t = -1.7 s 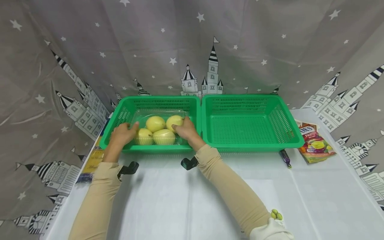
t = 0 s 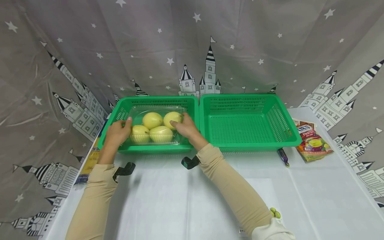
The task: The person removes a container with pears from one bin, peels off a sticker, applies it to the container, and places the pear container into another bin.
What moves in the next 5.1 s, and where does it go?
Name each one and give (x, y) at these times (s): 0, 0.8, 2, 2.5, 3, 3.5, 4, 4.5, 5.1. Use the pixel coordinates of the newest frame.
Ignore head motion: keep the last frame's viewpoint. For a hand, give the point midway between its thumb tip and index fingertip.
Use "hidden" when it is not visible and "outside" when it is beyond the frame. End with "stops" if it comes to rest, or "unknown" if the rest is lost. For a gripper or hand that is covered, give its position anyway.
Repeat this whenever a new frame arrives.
right hand: (170, 117) (171, 115) (171, 114) (171, 114) (171, 114) (173, 113) (172, 113) (176, 111) (180, 115)

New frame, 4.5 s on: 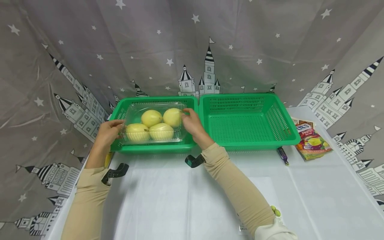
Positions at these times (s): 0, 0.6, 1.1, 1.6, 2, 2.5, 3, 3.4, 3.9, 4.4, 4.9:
clear plastic container of pears: (155, 123) (155, 122) (155, 122) (156, 121) (156, 121) (157, 120) (158, 120) (158, 122) (160, 123) (163, 126) (164, 128)
right hand: (176, 111) (180, 115) (180, 115) (181, 114) (181, 113) (182, 111) (183, 111) (184, 110) (186, 111) (189, 109) (190, 110)

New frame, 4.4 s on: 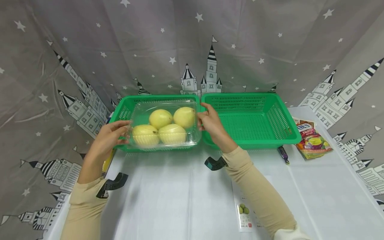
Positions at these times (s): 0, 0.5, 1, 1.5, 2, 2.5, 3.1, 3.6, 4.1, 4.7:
clear plastic container of pears: (165, 124) (167, 126) (166, 127) (168, 129) (169, 131) (170, 133) (171, 136) (171, 142) (175, 150) (178, 156)
left hand: (123, 123) (125, 124) (124, 125) (126, 127) (127, 128) (126, 131) (127, 133) (126, 139) (131, 145) (133, 149)
right hand: (192, 107) (192, 108) (192, 108) (194, 109) (196, 111) (197, 114) (198, 116) (199, 120) (204, 129) (208, 134)

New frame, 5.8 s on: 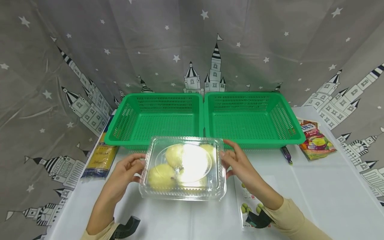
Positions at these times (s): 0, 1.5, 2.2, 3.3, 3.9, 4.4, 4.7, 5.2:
clear plastic container of pears: (184, 167) (193, 179) (193, 175) (192, 171) stops
left hand: (140, 159) (152, 172) (152, 168) stops
right hand: (215, 145) (217, 159) (216, 159) (215, 159) (233, 172) (234, 181) (234, 181) (234, 176)

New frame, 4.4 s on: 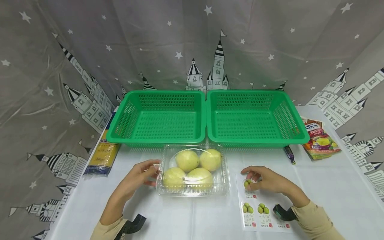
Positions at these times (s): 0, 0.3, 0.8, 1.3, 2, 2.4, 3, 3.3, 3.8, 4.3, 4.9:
white pear label sticker: (250, 189) (250, 189) (251, 190) (247, 184) (225, 172) (203, 162) (193, 164) stops
left hand: (153, 164) (153, 164) (153, 164) (153, 164) (153, 160) (171, 170) (183, 180) (185, 181) (187, 182) (189, 177) (187, 164)
right hand: (236, 180) (236, 180) (236, 176) (235, 171) (214, 162) (195, 152) (185, 154) (186, 154) (186, 153) (188, 156) (188, 159)

